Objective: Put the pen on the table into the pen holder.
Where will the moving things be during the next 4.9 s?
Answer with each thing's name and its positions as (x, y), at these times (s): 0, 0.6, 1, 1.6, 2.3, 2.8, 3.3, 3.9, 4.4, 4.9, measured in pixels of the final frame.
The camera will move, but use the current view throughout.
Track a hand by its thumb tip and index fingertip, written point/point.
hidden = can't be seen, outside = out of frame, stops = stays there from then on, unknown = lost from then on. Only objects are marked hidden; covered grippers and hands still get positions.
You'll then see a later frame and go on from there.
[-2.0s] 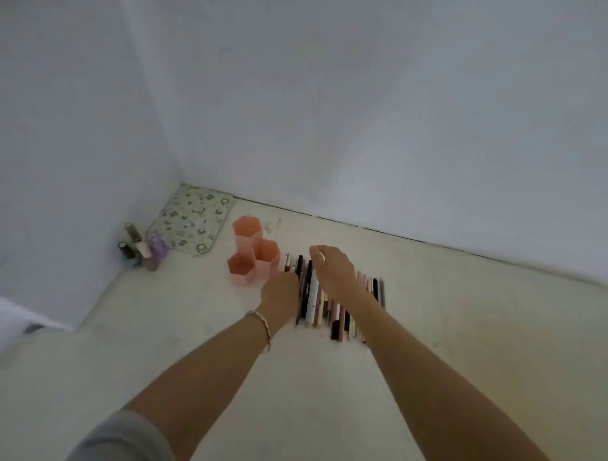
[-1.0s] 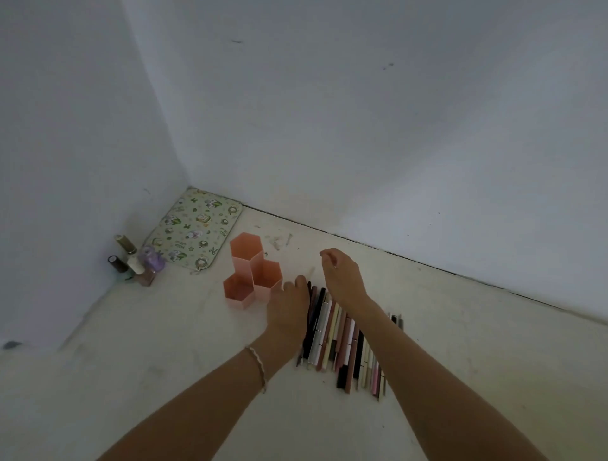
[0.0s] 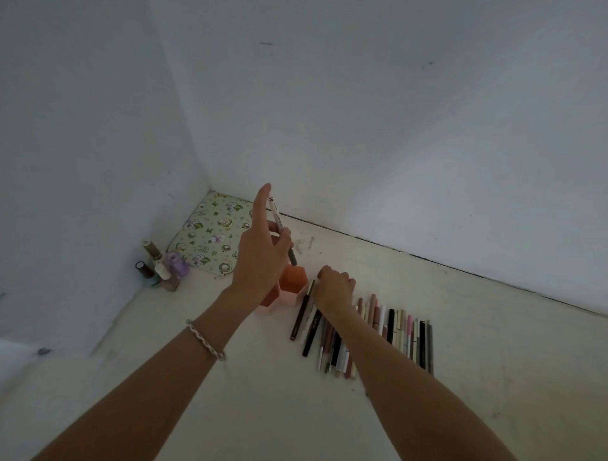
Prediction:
white pen with grey cap: (283, 231) (274, 220) (247, 217) hidden hidden hidden hidden hidden hidden hidden
dark brown pen: (302, 311) (312, 314) (339, 241) (280, 242) hidden hidden hidden hidden hidden hidden
white pen with printed text: (307, 320) (307, 320) (307, 320) (307, 320) (302, 269) (299, 226) (228, 214) hidden hidden hidden
black pen: (312, 334) (312, 334) (312, 334) (312, 334) (312, 334) (312, 334) (331, 287) (300, 216) (283, 248) (283, 248)
slim grey and white pen: hidden hidden hidden hidden hidden hidden (320, 336) (320, 336) (320, 336) (326, 317)
left hand: (285, 227)/(266, 183) (278, 214)/(250, 173) (243, 206)/(230, 185) (233, 237)/(237, 214) (328, 311)/(329, 277) (308, 240)/(290, 185) (238, 212)/(202, 174) (229, 229)/(234, 211) (316, 267)/(327, 256) (332, 313)/(326, 290)
right hand: (326, 287)/(323, 278) (318, 274)/(321, 278) (368, 214)/(368, 212) (299, 219)/(299, 215) (374, 266)/(366, 257) (339, 281)/(344, 286) (345, 253)/(347, 253) (325, 195)/(329, 187) (345, 238)/(343, 221) (389, 267)/(384, 250)

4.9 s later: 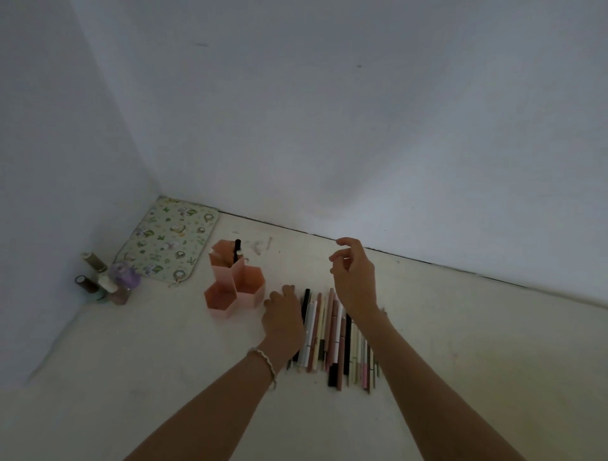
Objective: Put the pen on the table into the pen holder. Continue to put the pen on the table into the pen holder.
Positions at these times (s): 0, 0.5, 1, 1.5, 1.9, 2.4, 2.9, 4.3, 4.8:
slim grey and white pen: (280, 314) (286, 299) (291, 286) (189, 222) (189, 222) hidden hidden hidden hidden
rose-brown pencil: (290, 320) (290, 320) (285, 308) (279, 295) (286, 249) (223, 242) hidden hidden hidden
black pen: (304, 314) (304, 314) (304, 314) (304, 314) (304, 314) (304, 314) (304, 314) (227, 228) (229, 253)
slim silver pen: hidden hidden hidden hidden hidden hidden hidden (300, 296) (289, 239)
left hand: (291, 311)/(285, 289) (285, 309)/(282, 283) (292, 304)/(289, 278) (203, 218)/(169, 175) (207, 221)/(199, 213) (167, 227)/(163, 201) (296, 310)/(291, 293) (223, 219)/(198, 188) (206, 236)/(201, 222)
right hand: (341, 261)/(336, 244) (326, 260)/(320, 250) (324, 265)/(321, 258) (293, 264)/(294, 266) (310, 212)/(309, 206) (233, 240)/(232, 237) (330, 247)/(319, 239) (322, 250)/(321, 258) (325, 208)/(324, 203)

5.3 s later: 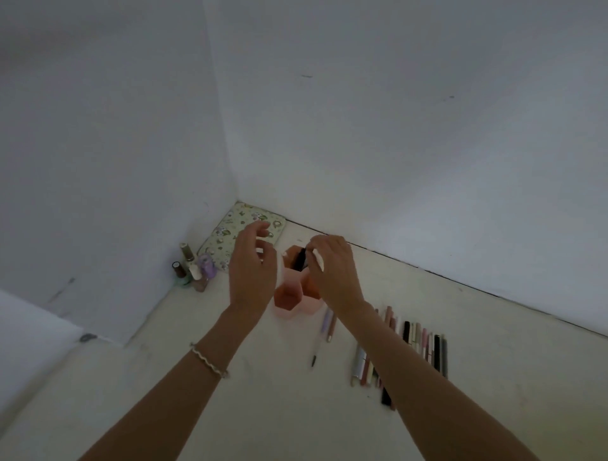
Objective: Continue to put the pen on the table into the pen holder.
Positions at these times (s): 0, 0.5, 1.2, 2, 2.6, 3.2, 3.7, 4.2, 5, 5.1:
thin lavender brush pen: (322, 335) (336, 309) (333, 251) (288, 255) hidden hidden hidden hidden hidden hidden
slim pinkish-brown pencil: (332, 328) (332, 328) (352, 324) (349, 245) hidden hidden hidden hidden hidden hidden
light grey pen: (358, 362) (358, 362) (358, 362) (358, 362) (358, 362) (358, 362) (348, 305) (288, 238) hidden hidden
slim cream pen: hidden hidden hidden hidden hidden (373, 350) (373, 350) (365, 270) hidden hidden
left hand: (266, 244)/(269, 224) (330, 326)/(330, 312) (335, 249)/(329, 237) (261, 237)/(257, 218) (333, 276)/(342, 266) (360, 330)/(358, 304) (345, 300)/(345, 267) (283, 232)/(276, 210) (307, 264)/(314, 247) (340, 297)/(349, 280)
right hand: (314, 251)/(310, 247) (399, 274)/(391, 258) (365, 292)/(366, 281) (372, 231)/(376, 221) (364, 264)/(360, 245) (418, 297)/(410, 282) (368, 307)/(371, 311) (390, 234)/(392, 230) (326, 259)/(326, 240) (361, 260)/(363, 237)

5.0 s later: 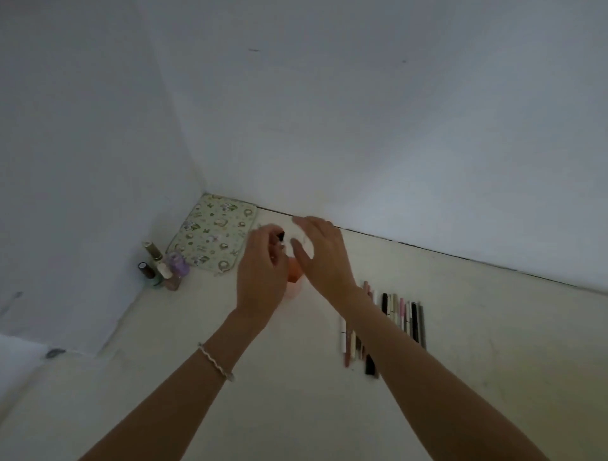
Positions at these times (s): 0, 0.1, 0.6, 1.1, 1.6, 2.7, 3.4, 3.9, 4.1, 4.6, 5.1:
white pen with thin band: (343, 335) (343, 335) (331, 290) (317, 240) (249, 221) hidden hidden hidden hidden hidden hidden
coral pencil: (348, 344) (348, 344) (348, 344) (348, 335) (339, 252) hidden hidden hidden hidden hidden hidden
pale yellow pen: (352, 328) (352, 328) (352, 328) (352, 328) (352, 328) (352, 328) (334, 275) (294, 231) (253, 219) hidden hidden
cream pen with dark cap: (356, 319) (356, 319) (356, 319) (356, 319) (356, 319) (356, 319) (356, 319) (346, 278) (349, 262) (286, 231) hidden
left hand: (276, 248)/(281, 230) (314, 277)/(321, 259) (336, 306)/(332, 276) (315, 255)/(312, 216) (247, 217)/(229, 187) (335, 287)/(339, 282) (338, 281)/(333, 262) (287, 214)/(278, 194) (245, 201)/(236, 183) (214, 245)/(211, 224) (243, 259)/(249, 242)
right hand: (296, 241)/(294, 222) (331, 238)/(330, 215) (379, 259)/(378, 245) (350, 286)/(345, 280) (365, 209)/(362, 199) (354, 239)/(349, 221) (373, 270)/(365, 263) (342, 260)/(340, 241) (347, 243)/(349, 223) (296, 216)/(301, 195) (294, 245)/(292, 225)

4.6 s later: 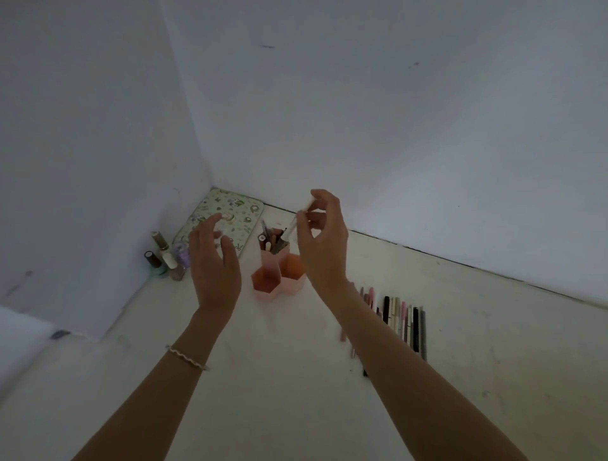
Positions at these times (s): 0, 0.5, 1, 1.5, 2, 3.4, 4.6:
dusty pink pen: (343, 333) (343, 333) (354, 298) (343, 267) (280, 212) hidden hidden
slim grey pen with clear cap: (367, 321) (367, 321) (367, 321) (367, 321) (352, 265) hidden hidden
rose-brown pen with silver band: (370, 326) (370, 326) (370, 326) (370, 326) (370, 326) (370, 326) (341, 258)
pink and white pen: hidden (368, 306) hidden hidden hidden hidden (341, 327)
left hand: (221, 237)/(220, 217) (249, 253)/(256, 237) (346, 306)/(344, 291) (337, 277)/(339, 269) (268, 211)/(247, 172) (328, 267)/(337, 257) (336, 269)/(312, 229)
right hand: (303, 213)/(309, 192) (300, 242)/(298, 223) (382, 265)/(375, 250) (365, 287)/(372, 294) (351, 232)/(350, 233) (361, 241)/(353, 219) (341, 279)/(353, 291)

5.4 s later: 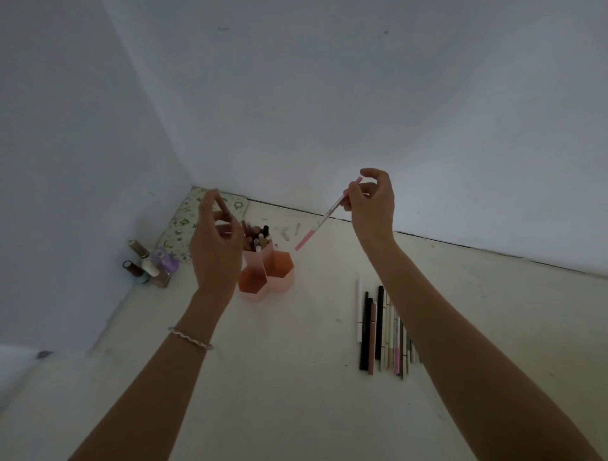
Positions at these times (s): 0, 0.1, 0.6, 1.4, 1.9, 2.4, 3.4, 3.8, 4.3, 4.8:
pink and white pen: (328, 214) (319, 209) (257, 217) hidden hidden hidden hidden hidden hidden hidden
white pen: (359, 308) (359, 308) (361, 302) (364, 296) (355, 264) (320, 248) hidden hidden hidden hidden
slim dark green pencil: (364, 330) (364, 330) (364, 330) (364, 330) (364, 330) (362, 340) (306, 225) (242, 215) hidden hidden
left hand: (231, 217)/(214, 191) (242, 231)/(237, 208) (196, 238)/(196, 213) (360, 306)/(352, 299) (351, 278)/(339, 234) (320, 262)/(310, 220) (243, 231)/(241, 217) (200, 227)/(196, 205) (211, 239)/(210, 218) (365, 303)/(363, 296)
right hand: (355, 186)/(359, 177) (347, 182)/(350, 174) (264, 199)/(261, 187) (382, 250)/(371, 237) (373, 275)/(377, 278) (363, 292)/(364, 286) (338, 192)/(334, 183) (276, 192)/(272, 183) (246, 229)/(248, 228) (371, 234)/(363, 219)

